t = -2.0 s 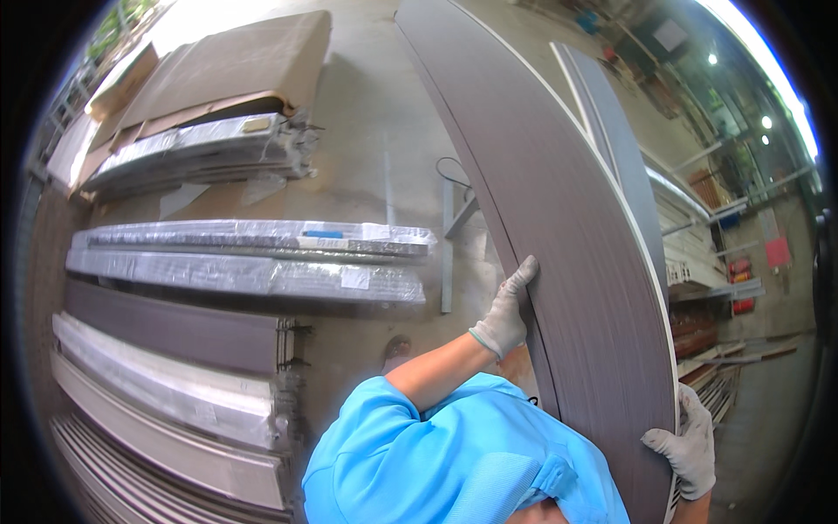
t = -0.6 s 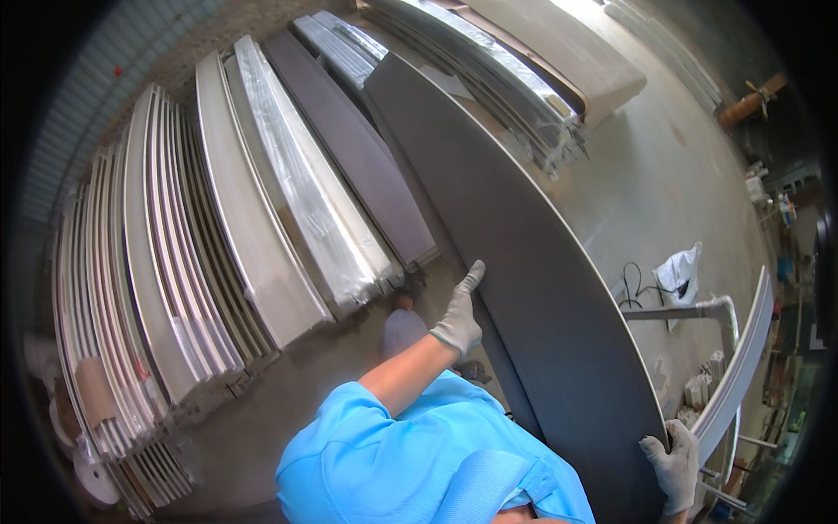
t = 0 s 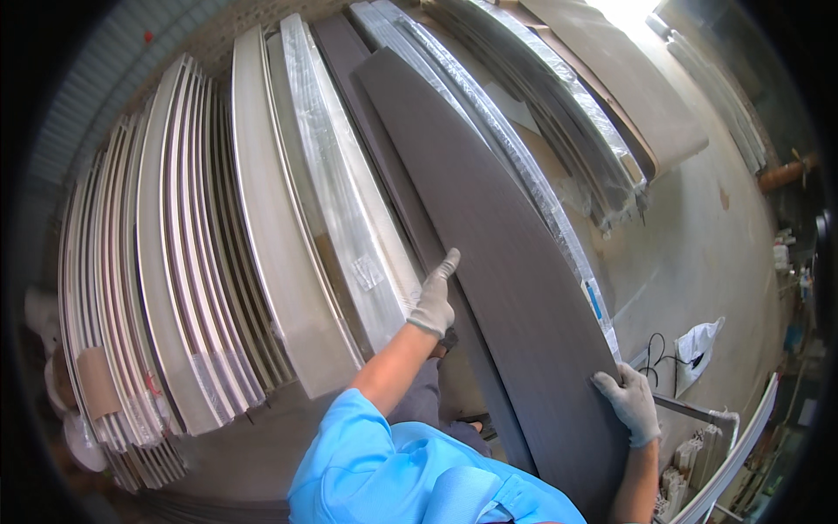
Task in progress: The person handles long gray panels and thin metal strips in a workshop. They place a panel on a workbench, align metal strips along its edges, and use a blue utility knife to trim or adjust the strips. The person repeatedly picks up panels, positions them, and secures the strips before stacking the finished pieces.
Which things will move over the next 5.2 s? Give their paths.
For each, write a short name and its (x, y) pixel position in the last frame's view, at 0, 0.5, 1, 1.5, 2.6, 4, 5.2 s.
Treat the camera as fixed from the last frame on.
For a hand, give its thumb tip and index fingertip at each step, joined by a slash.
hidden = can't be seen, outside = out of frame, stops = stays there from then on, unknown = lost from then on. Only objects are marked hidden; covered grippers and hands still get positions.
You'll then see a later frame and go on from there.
long dark gray panel: (513, 288) (473, 247) (455, 238) (443, 233) (456, 245) (494, 311) (435, 222)
left hand: (456, 246)/(451, 264) (417, 213)/(410, 226) (409, 206)/(398, 219) (408, 211)/(396, 226) (421, 248)/(405, 256) (428, 263)/(416, 267) (403, 243)/(394, 229)
right hand: (600, 375)/(605, 375) (530, 298)/(540, 309) (506, 276)/(518, 285) (496, 269)/(502, 277) (509, 275)/(513, 276) (548, 454)/(537, 458) (479, 297)/(479, 310)

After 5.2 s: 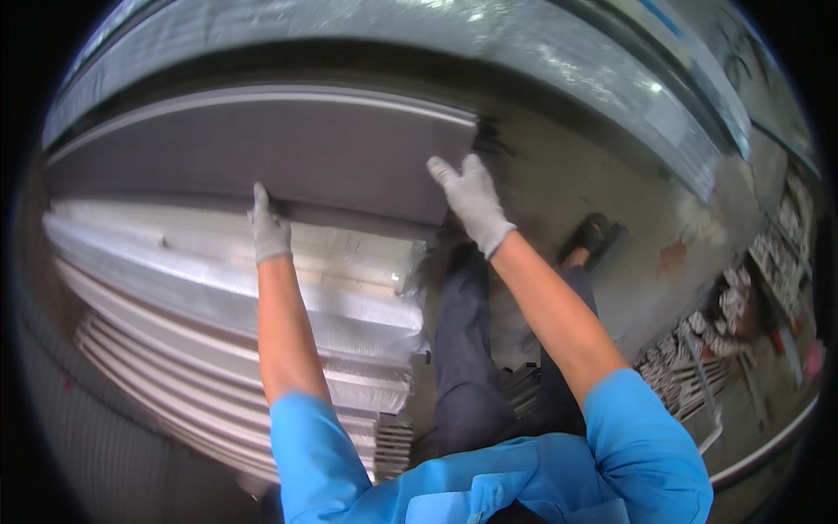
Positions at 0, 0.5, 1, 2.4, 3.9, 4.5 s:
long dark gray panel: (249, 153) (185, 150) stops
left hand: (276, 194)/(255, 189) (397, 227)/(375, 210) (768, 317)/(761, 289) (630, 54)/(623, 14) unknown
right hand: (427, 163)/(451, 160) (626, 292)/(627, 269) (753, 469)/(757, 461) (745, 71)/(744, 73) unknown

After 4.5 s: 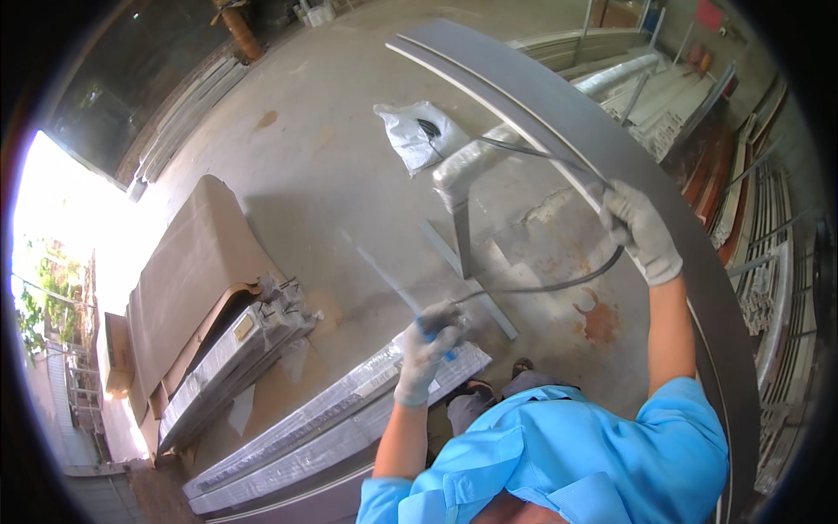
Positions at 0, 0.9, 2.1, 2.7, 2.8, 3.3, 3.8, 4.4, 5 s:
blue utility knife: (435, 337) (691, 394) hidden hidden hidden hidden hidden hidden hidden
long thin black flexible strip: (596, 177) (658, 311) (710, 513) (716, 512) (720, 513) (726, 521) (722, 512) stops
left hand: (455, 325)/(452, 310) (646, 374)/(653, 360) outside/(708, 519) (708, 517)/(712, 513) (710, 518)/(715, 513) (719, 523)/(721, 522) (721, 508)/(723, 506) (724, 513)/(729, 512) (721, 520)/(729, 519)
right hand: (607, 191)/(592, 192) (668, 396)/(664, 388) outside outside unknown

